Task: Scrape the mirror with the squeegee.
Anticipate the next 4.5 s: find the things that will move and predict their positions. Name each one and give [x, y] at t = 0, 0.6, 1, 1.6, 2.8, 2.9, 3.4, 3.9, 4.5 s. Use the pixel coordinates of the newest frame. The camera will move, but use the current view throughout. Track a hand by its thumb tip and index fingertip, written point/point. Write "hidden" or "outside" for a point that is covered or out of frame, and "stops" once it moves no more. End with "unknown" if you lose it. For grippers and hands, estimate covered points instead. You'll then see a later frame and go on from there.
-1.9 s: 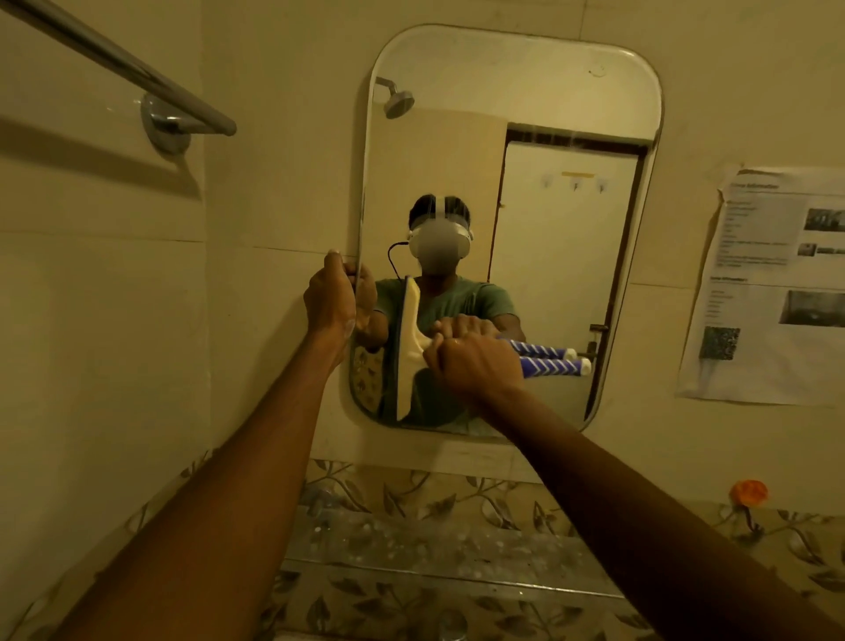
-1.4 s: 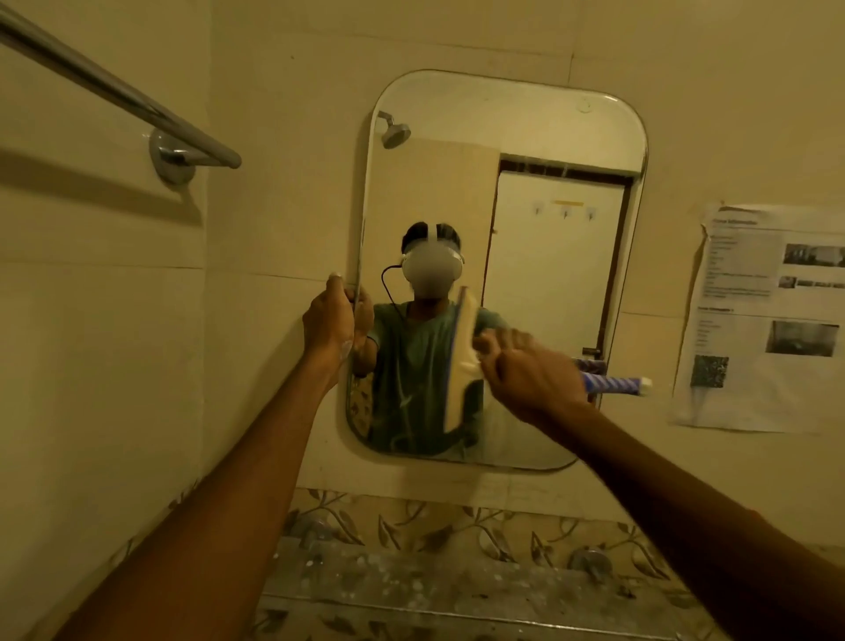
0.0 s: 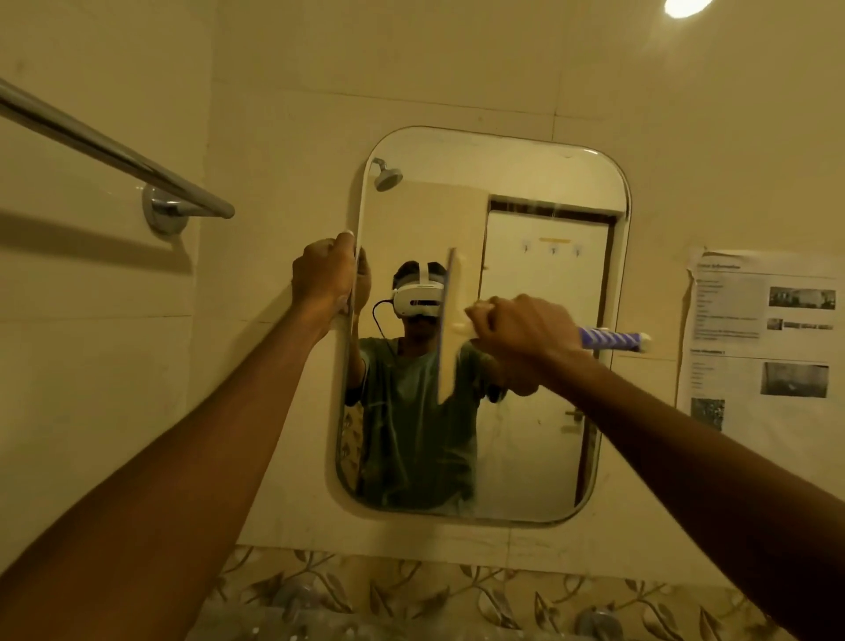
white squeegee with blue striped handle: [508, 332] [569, 296] [470, 240] [448, 224] [574, 214] [571, 213] [568, 235] [578, 209] [581, 225]
left hand: [344, 234]/[361, 259] [345, 202]/[364, 231] [344, 192]/[365, 214] [350, 164]/[370, 195] [352, 180]/[373, 201] [351, 182]/[371, 205] [349, 189]/[367, 221] [348, 204]/[363, 239] [346, 217]/[360, 255]
right hand: [472, 312]/[488, 330] [535, 281]/[546, 292] [435, 226]/[458, 240] [412, 198]/[435, 224] [585, 200]/[596, 221] [576, 182]/[588, 223] [555, 186]/[541, 220] [577, 140]/[556, 187] [581, 158]/[558, 200]

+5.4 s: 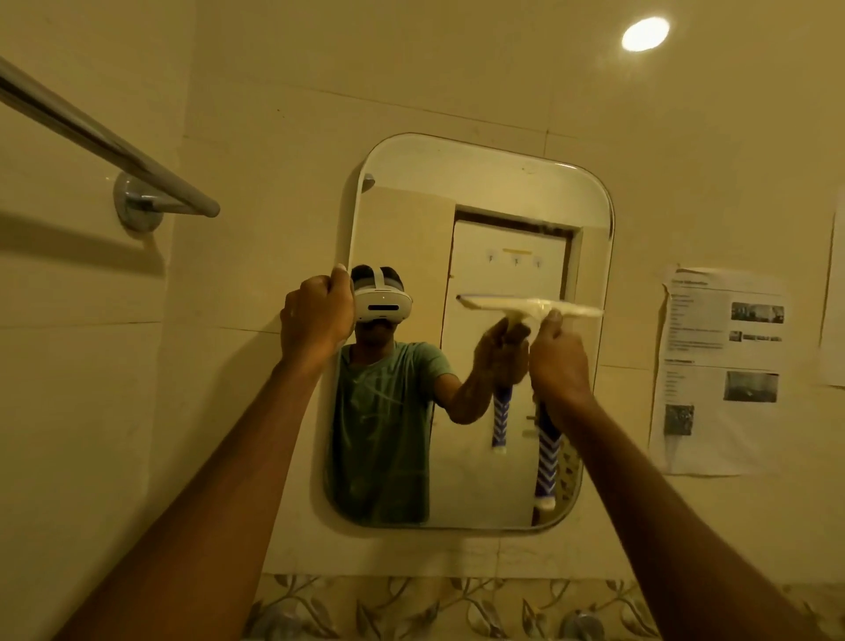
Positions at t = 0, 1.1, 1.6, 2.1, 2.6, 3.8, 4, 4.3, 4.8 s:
white squeegee with blue striped handle: [551, 367] [462, 412] [408, 442] [496, 459] [566, 489] [539, 441] [583, 439] [421, 506] [592, 523]
left hand: [336, 263]/[344, 298] [324, 317]/[345, 356] [321, 343]/[340, 375] [313, 388]/[336, 412] stops
right hand: [553, 307]/[522, 342] [418, 390]/[429, 388] [357, 433]/[380, 422] [453, 446]/[455, 427] [528, 474]/[546, 490] [503, 416]/[504, 426] [554, 416]/[561, 427] [377, 491]/[399, 523] [554, 506]/[574, 528]

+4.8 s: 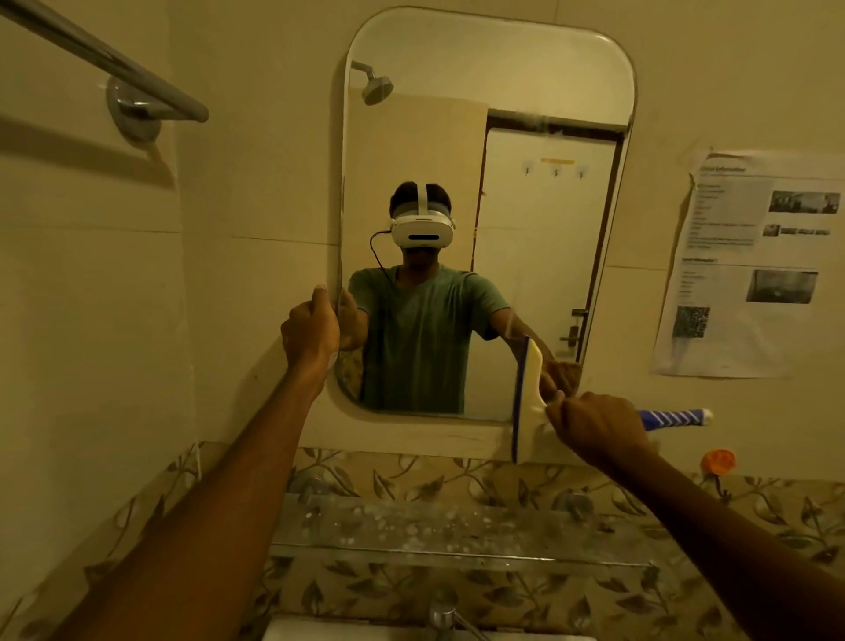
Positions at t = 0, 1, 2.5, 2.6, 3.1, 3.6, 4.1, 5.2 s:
white squeegee with blue striped handle: [584, 415] [450, 372] [417, 402] [439, 404] [562, 417] [576, 227] [581, 149] [584, 141]
left hand: [316, 287]/[340, 315] [315, 286]/[343, 311] [314, 287]/[340, 311] [313, 286]/[337, 308] [318, 289]/[340, 313] [323, 216]/[338, 241] [331, 138]/[350, 175] [328, 162]/[340, 199]
right hand: [549, 400]/[567, 420] [412, 359]/[423, 358] [380, 386]/[397, 406] [407, 388]/[417, 389] [523, 400]/[542, 427] [564, 183]/[541, 207] [584, 73]/[563, 111] [594, 54]/[567, 105]

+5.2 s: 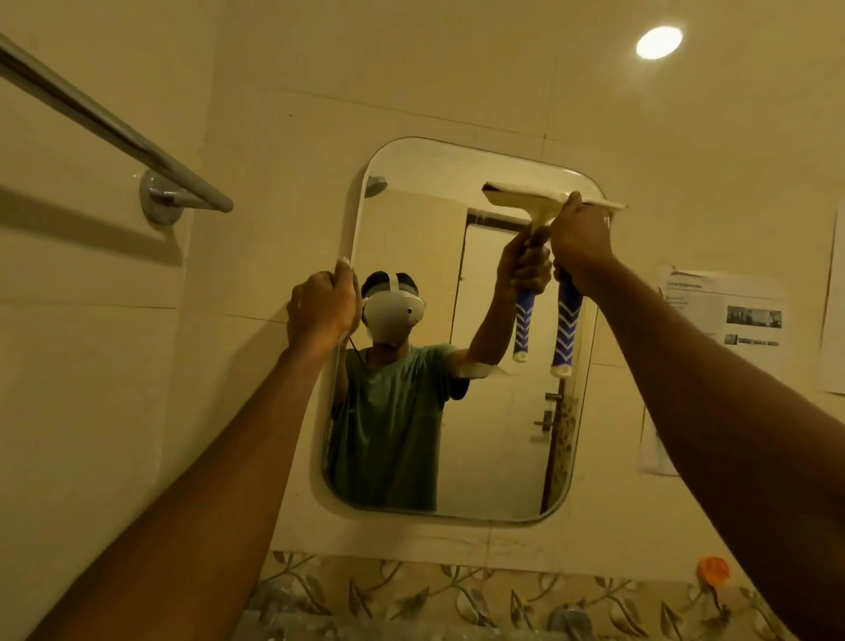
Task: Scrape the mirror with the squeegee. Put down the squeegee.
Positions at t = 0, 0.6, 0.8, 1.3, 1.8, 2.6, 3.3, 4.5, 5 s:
white squeegee with blue striped handle: [570, 255] [574, 257] [563, 293] [547, 390] [543, 494] [561, 511] [612, 499] [683, 575] outside
left hand: [340, 255]/[345, 287] [339, 259]/[344, 287] [337, 260]/[344, 290] [331, 293]/[341, 328] [323, 353]/[334, 380] [306, 425]/[326, 445] [303, 443]/[315, 453] [550, 524]/[537, 519] outside
right hand: [576, 189]/[555, 226] [579, 191]/[558, 224] [566, 236]/[541, 267] [542, 335]/[521, 367] [524, 450]/[514, 488] [527, 490]/[532, 511] [565, 490]/[596, 512] [663, 529]/[664, 579] outside

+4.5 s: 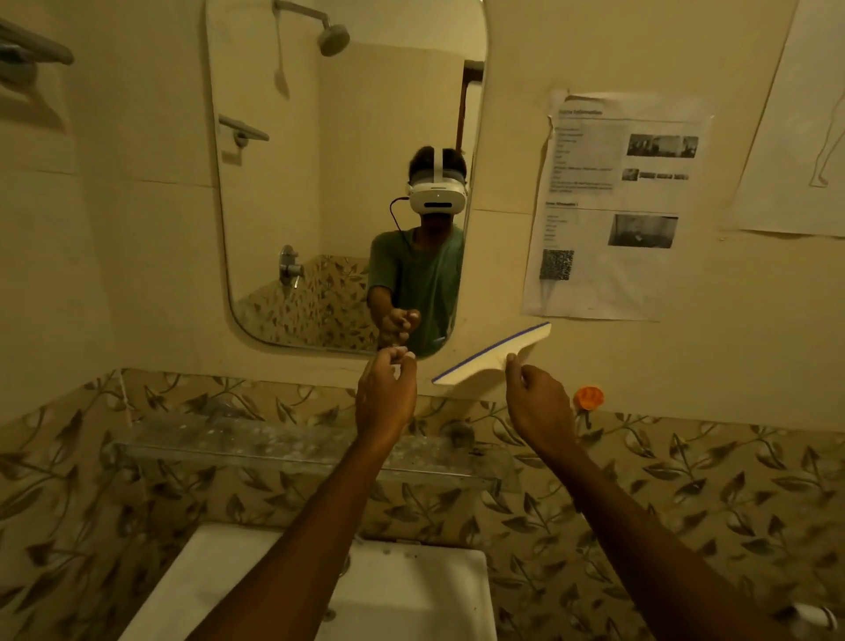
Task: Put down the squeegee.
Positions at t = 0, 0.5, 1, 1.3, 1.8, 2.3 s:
white squeegee with blue striped handle: [522, 390] [599, 531] outside outside outside outside
left hand: [406, 350]/[405, 349] [468, 480]/[458, 460] outside outside outside outside
right hand: [511, 355]/[508, 394] [594, 477]/[588, 508] outside outside outside outside

